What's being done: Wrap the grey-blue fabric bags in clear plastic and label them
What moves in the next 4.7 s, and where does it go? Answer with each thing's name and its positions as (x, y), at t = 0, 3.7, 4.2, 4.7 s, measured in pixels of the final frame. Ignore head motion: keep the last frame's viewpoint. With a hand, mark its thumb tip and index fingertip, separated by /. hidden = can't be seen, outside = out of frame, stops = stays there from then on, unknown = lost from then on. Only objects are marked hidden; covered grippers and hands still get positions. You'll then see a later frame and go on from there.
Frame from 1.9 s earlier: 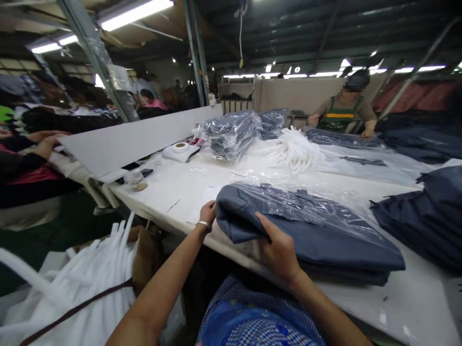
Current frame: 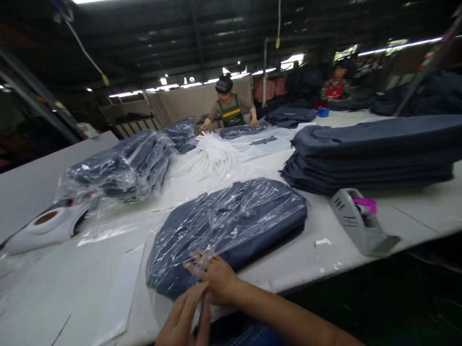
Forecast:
grey-blue fabric bag: (227, 231) (215, 233) (215, 233) (216, 218)
clear plastic bag: (224, 227) (214, 243) (216, 240) (222, 224)
right hand: (198, 294)/(186, 267) (307, 246)/(301, 226) (291, 242)/(280, 240) (302, 236)/(289, 233)

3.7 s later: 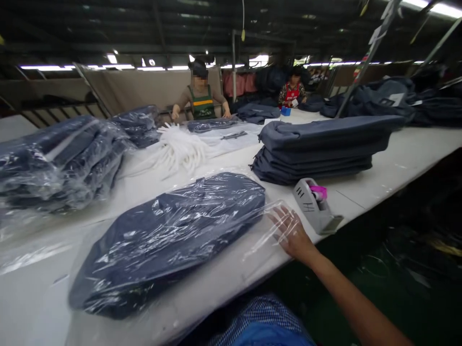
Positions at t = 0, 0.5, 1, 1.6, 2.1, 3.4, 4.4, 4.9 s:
grey-blue fabric bag: (173, 240) (173, 240) (182, 220) (184, 215) (182, 201) (188, 223) (188, 223) (183, 197)
clear plastic bag: (180, 248) (184, 244) (189, 226) (190, 219) (186, 209) (191, 242) (191, 246) (191, 224)
right hand: (275, 235)/(269, 217) (261, 233)/(251, 233) (270, 226)/(259, 225) (230, 234)/(226, 226) (219, 208)/(211, 204) (250, 272)/(242, 276) (236, 309)/(220, 310) (224, 282)/(216, 268)

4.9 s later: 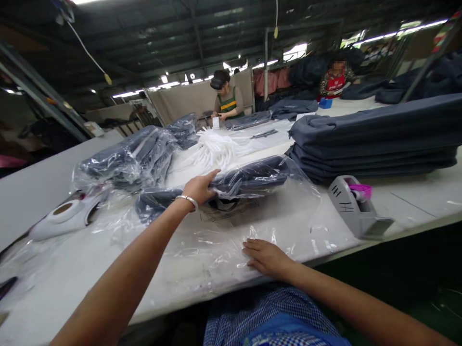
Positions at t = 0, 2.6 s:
grey-blue fabric bag: (217, 186) (233, 178)
clear plastic bag: (222, 210) (240, 192)
left hand: (213, 191)/(219, 170) (214, 180)/(222, 168)
right hand: (249, 264)/(242, 251) (235, 204)/(233, 203)

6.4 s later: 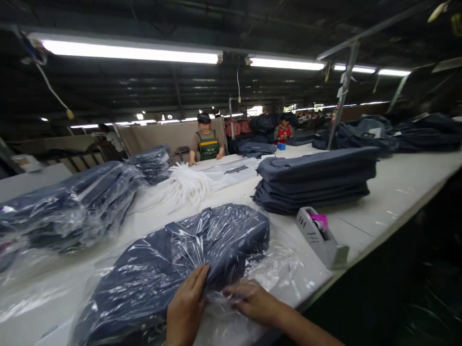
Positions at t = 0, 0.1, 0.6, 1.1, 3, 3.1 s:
grey-blue fabric bag: (177, 269) (176, 272) (191, 276) (191, 276) (191, 276) (189, 291)
clear plastic bag: (186, 275) (185, 278) (189, 286) (199, 296) (199, 296) (197, 307)
left hand: (193, 297)/(207, 268) (198, 302)/(210, 272) (200, 329)/(213, 304) outside outside outside/(80, 336)
right hand: (231, 300)/(225, 292) (262, 294)/(254, 282) (299, 250)/(291, 238) (290, 276)/(291, 246) unknown

